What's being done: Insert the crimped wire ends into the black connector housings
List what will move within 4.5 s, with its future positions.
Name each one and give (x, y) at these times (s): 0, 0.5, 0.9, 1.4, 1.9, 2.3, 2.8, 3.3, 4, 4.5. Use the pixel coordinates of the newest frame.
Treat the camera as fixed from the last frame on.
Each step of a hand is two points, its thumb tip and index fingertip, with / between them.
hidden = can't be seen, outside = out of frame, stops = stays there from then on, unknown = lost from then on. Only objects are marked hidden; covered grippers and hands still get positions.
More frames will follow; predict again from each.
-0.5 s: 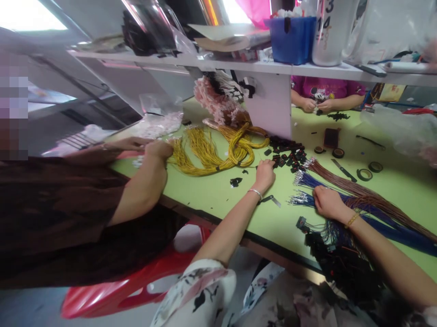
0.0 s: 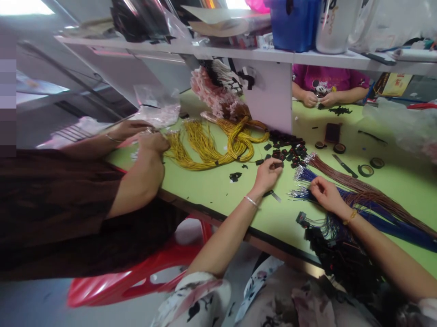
black connector housing: (276, 165) (294, 180) (301, 185) (303, 190) (301, 193) (300, 190) (302, 188) stops
left hand: (282, 169)/(282, 163) (295, 180)/(297, 172) (300, 183)/(300, 179) (304, 187)/(299, 185) (305, 187)/(299, 187) (303, 185)/(299, 184) (305, 187)/(302, 183) (303, 187)/(303, 183) (308, 190)/(303, 187) (307, 188)/(304, 186)
right hand: (312, 189)/(313, 190) (309, 190)/(309, 192) (310, 190)/(310, 192) (308, 192)/(309, 196) (307, 192)/(308, 196) (319, 174)/(320, 177) (312, 169)/(313, 172) (311, 192)/(313, 194) (310, 194)/(312, 196) (319, 172)/(319, 174)

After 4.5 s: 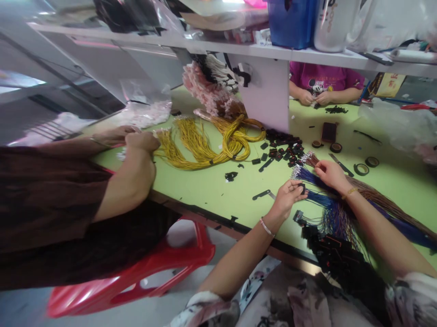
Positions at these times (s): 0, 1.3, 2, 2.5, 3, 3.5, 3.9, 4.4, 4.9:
black connector housing: (302, 189) (302, 188) (305, 194) (315, 205) hidden hidden hidden hidden hidden
left hand: (305, 188)/(301, 185) (304, 189)/(301, 184) (308, 193)/(305, 189) (320, 209)/(323, 202) (360, 265)/(350, 237) (316, 184)/(327, 178) (327, 181)/(334, 176) (333, 218)/(330, 203) (322, 204)/(325, 198)
right hand: (316, 171)/(316, 173) (313, 190)/(314, 193) (310, 194)/(312, 198) (315, 186)/(316, 192) (312, 198)/(314, 194) (309, 199)/(308, 195) (311, 205)/(307, 203) (314, 202)/(314, 198) (318, 198)/(320, 193)

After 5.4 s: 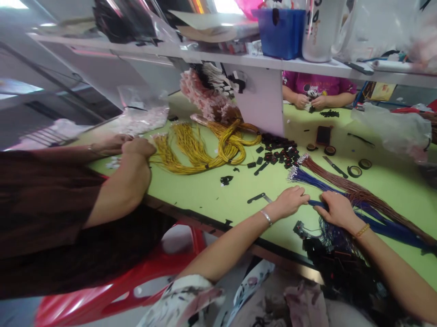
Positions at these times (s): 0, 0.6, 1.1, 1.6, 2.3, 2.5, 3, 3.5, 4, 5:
black connector housing: hidden hidden hidden hidden (276, 172) (290, 185) (298, 194) (298, 195) (299, 198) (305, 195)
small bundle of blue crimped wires: (315, 203) (303, 201) (301, 204) (301, 203) (317, 206) stops
left hand: (308, 203)/(304, 202) (276, 168)/(274, 161) (278, 140)/(272, 133) (271, 154)/(276, 153) (280, 176)/(281, 170) (292, 185)/(293, 179) (296, 193)/(299, 188) (298, 194)/(298, 189) (303, 197)/(299, 193) (309, 194)/(306, 191)
right hand: (316, 207)/(323, 203) (304, 202)/(307, 198) (302, 206)/(304, 205) (306, 206)/(304, 204) (308, 195)/(309, 199) (305, 197)/(306, 199) (306, 199)/(310, 204) (306, 200)/(309, 205) (305, 202)/(308, 207) (301, 171)/(303, 174)

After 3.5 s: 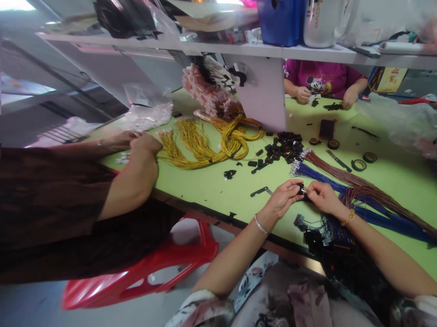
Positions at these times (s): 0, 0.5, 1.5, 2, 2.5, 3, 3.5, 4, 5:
left hand: (301, 187)/(301, 183) (306, 190)/(302, 186) (312, 188)/(309, 185) (306, 187)/(305, 183) stops
right hand: (309, 193)/(312, 198) (308, 195)/(311, 200) (304, 165)/(306, 168) (314, 184)/(314, 188) (314, 192)/(316, 195) (311, 193)/(313, 198) (317, 163)/(318, 164) (313, 159)/(312, 161) (317, 190)/(318, 194)

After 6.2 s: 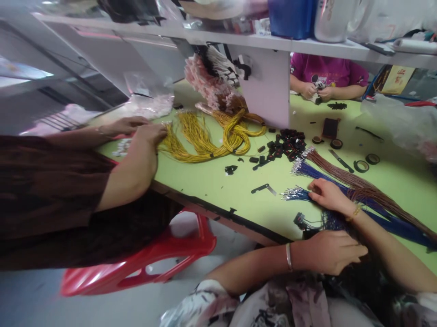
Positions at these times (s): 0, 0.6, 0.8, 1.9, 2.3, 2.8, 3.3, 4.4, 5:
black connector housing: hidden (261, 149) (262, 149) (303, 190) (302, 189) (301, 191) (305, 186) stops
left hand: (356, 267)/(377, 270) (265, 163)/(267, 161) (259, 159)/(263, 155) (305, 189)/(301, 183) stops
right hand: (313, 194)/(313, 193) (314, 191)/(313, 195) (312, 190)/(312, 194) (309, 192)/(312, 197) (307, 191)/(310, 196) (307, 191)/(309, 196) (308, 162)/(309, 165) (313, 190)/(316, 195) (310, 191)/(312, 196)

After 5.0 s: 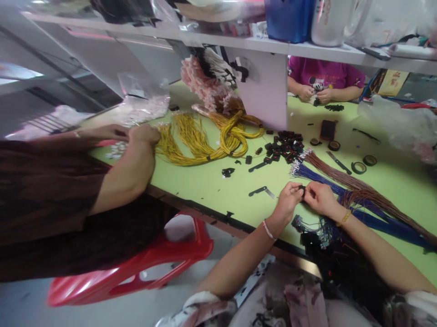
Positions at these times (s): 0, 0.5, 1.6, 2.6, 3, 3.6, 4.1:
black connector housing: (259, 151) (259, 151) (259, 151) (259, 151) (259, 151) (279, 171) (299, 185)
left hand: (306, 191)/(301, 187) (305, 189)/(302, 187) (303, 191)/(300, 186) (360, 284)/(375, 289) (265, 163)/(267, 158) (277, 171)/(281, 165) (299, 186)/(301, 179)
right hand: (308, 194)/(310, 199) (314, 163)/(315, 165) (311, 192)/(314, 195) (310, 194)/(310, 196) (308, 196)/(308, 198) (306, 191)/(308, 195) (309, 194)/(311, 197)

